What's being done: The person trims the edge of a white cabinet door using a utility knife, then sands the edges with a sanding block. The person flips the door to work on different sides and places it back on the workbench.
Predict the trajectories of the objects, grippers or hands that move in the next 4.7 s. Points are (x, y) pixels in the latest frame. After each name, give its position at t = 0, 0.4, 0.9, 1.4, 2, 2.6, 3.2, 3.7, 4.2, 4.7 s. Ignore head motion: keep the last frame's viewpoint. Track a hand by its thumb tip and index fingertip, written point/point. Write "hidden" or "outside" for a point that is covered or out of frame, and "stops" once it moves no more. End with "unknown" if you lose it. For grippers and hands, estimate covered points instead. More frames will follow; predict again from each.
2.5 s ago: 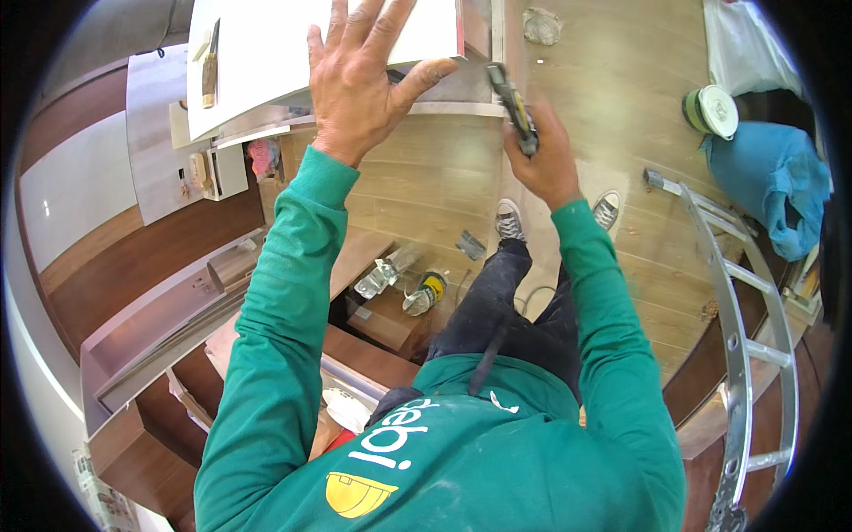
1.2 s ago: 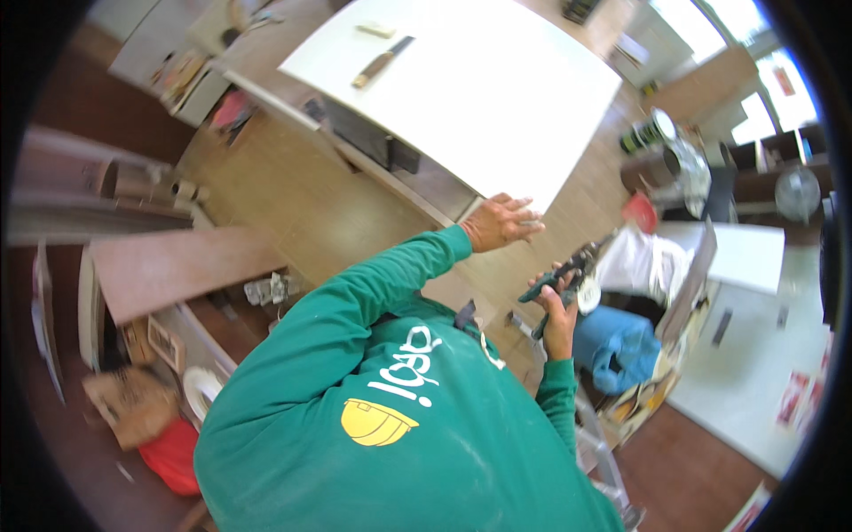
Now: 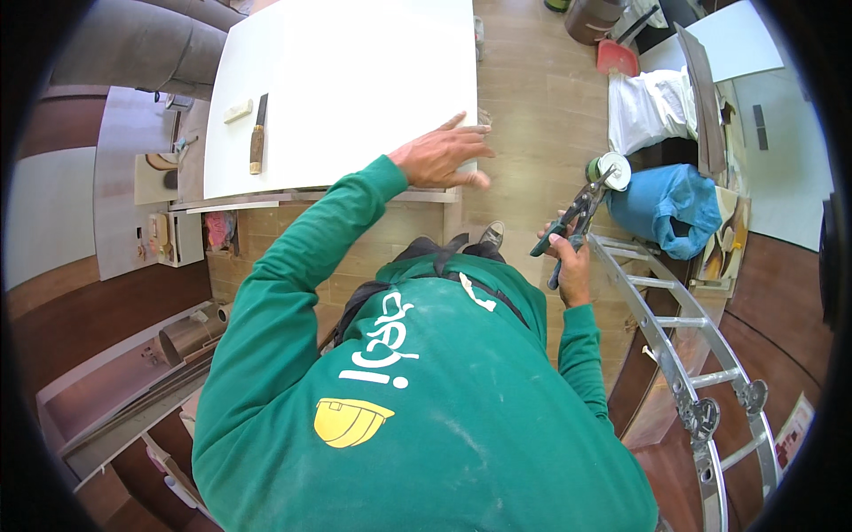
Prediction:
green-handled tin snips: (575, 219) (578, 213) (548, 155) (356, 22) (347, 17) (323, 29) stops
wooden-handled flat-blade knife: (258, 133) (258, 133) (258, 133) (258, 133) (258, 133) (286, 133) (483, 277) (495, 259) (494, 242) (497, 225)
left hand: (487, 186)/(486, 162) (497, 177)/(475, 166) (456, 205)/(463, 183) (219, 205)/(221, 198) (227, 198)/(224, 193) (234, 143)/(226, 123) (465, 192)/(490, 161) (466, 187)/(474, 161) (468, 194)/(477, 167) (468, 197)/(472, 173)
right hand: (556, 238)/(559, 216) (563, 232)/(566, 210) (530, 182)/(546, 153) (355, 45)/(386, 5) (346, 39)/outside (297, 145)/(306, 128) (499, 253)/(483, 264) (495, 239)/(487, 230) (492, 235)/(490, 233) (494, 217)/(487, 221)

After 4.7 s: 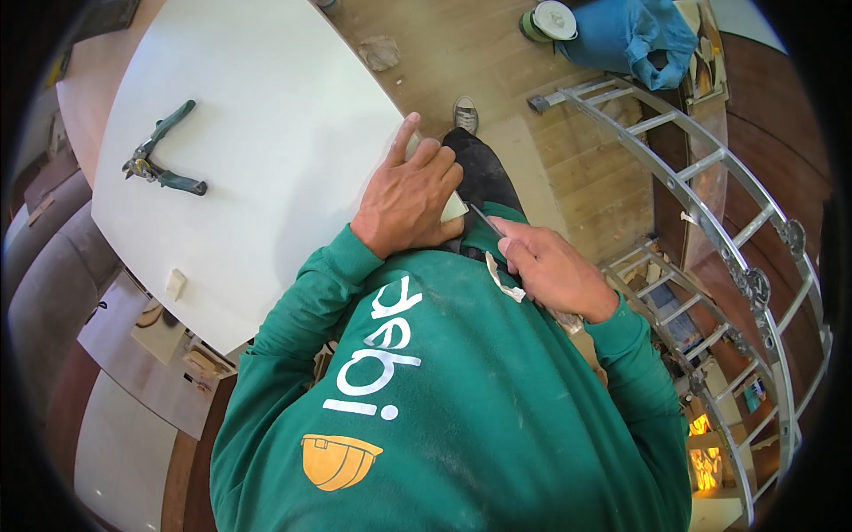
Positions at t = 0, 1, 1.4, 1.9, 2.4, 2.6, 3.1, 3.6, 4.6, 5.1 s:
wooden-handled flat-blade knife: (519, 259) (516, 259) (514, 260) (504, 262) (514, 269) (510, 271) stops
right hand: (508, 242)/(496, 229) (507, 243)/(497, 230) (498, 240)/(491, 225) (491, 238)/(485, 225) (507, 252)/(498, 233) stops

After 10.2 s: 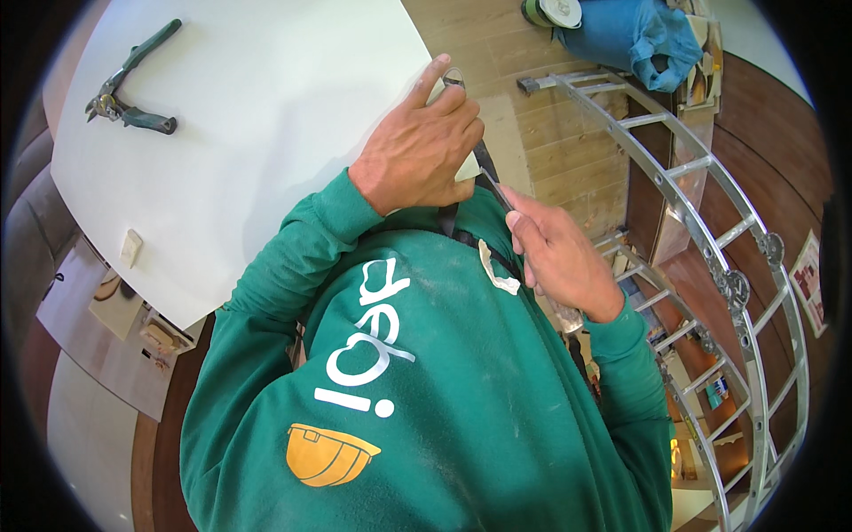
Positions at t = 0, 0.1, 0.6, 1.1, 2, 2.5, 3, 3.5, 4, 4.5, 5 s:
wooden-handled flat-blade knife: (523, 235) (523, 237) (514, 235) (518, 214) (542, 190) (499, 190) (472, 184) (460, 165) (455, 152) (459, 156) (454, 148)
left hand: (466, 172)/(457, 139) (466, 171)/(456, 140) (466, 172)/(460, 139) (465, 172)/(457, 140) (469, 68)/(518, 57) (452, 187)/(445, 141) (448, 179)/(440, 132) (447, 183)/(449, 112) (465, 164)/(449, 116) (469, 165)/(448, 124) (470, 162)/(447, 126)
right hand: (516, 216)/(502, 196) (514, 215)/(502, 195) (508, 208)/(497, 193) (513, 188)/(499, 189) (543, 192)/(518, 161) (495, 189)/(484, 171) (474, 184)/(460, 160) (456, 167)/(455, 145) (460, 163)/(453, 143) (464, 167)/(456, 147) (459, 162)/(453, 141)

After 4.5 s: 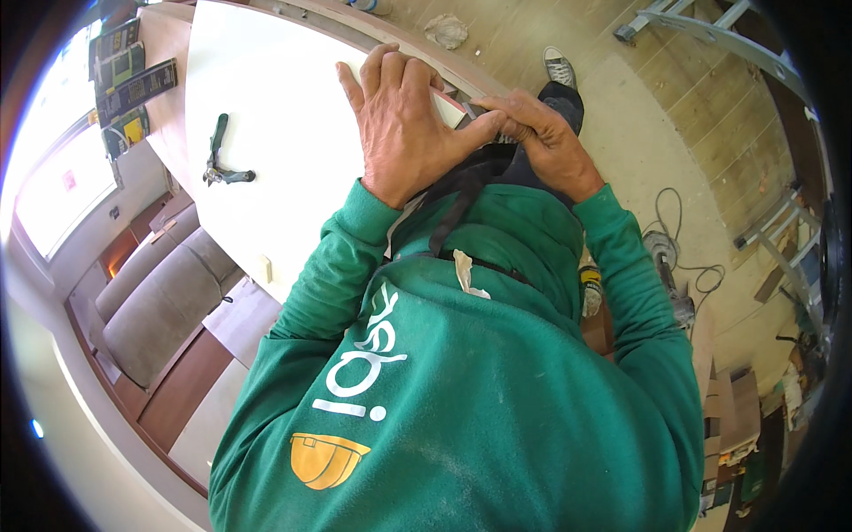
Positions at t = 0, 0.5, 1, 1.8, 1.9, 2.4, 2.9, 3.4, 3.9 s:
left hand: (494, 118)/(433, 87) (491, 114)/(432, 89) (495, 120)/(433, 89) (498, 126)/(437, 89) (498, 124)/(437, 88) (500, 125)/(436, 89) (495, 120)/(431, 88) (505, 134)/(437, 90) (505, 128)/(441, 89)

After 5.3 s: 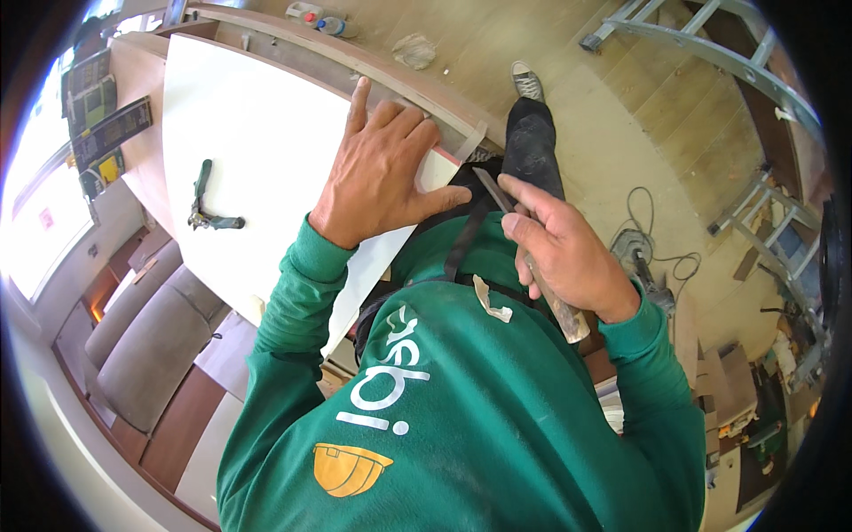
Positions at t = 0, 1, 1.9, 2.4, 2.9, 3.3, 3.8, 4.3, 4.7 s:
wooden-handled flat-blade knife: (530, 253) (539, 248) (605, 78) (289, 175) (317, 236) (303, 264) (290, 366) (298, 364) (300, 362)
left hand: (468, 195)/(430, 145) (460, 182)/(442, 140) (451, 171)/(437, 151) (347, 355)/(349, 344) (327, 342)/(323, 327) (324, 351)/(320, 332) (310, 339)/(313, 316) (304, 336)/(318, 316) (305, 339)/(315, 324)
right hand: (508, 221)/(503, 193) (504, 215)/(504, 196) outside (249, 185)/(263, 173) (290, 242)/(300, 226) (276, 271)/(294, 249) (288, 369)/(293, 361) (294, 367)/(304, 360) (294, 365)/(304, 359)

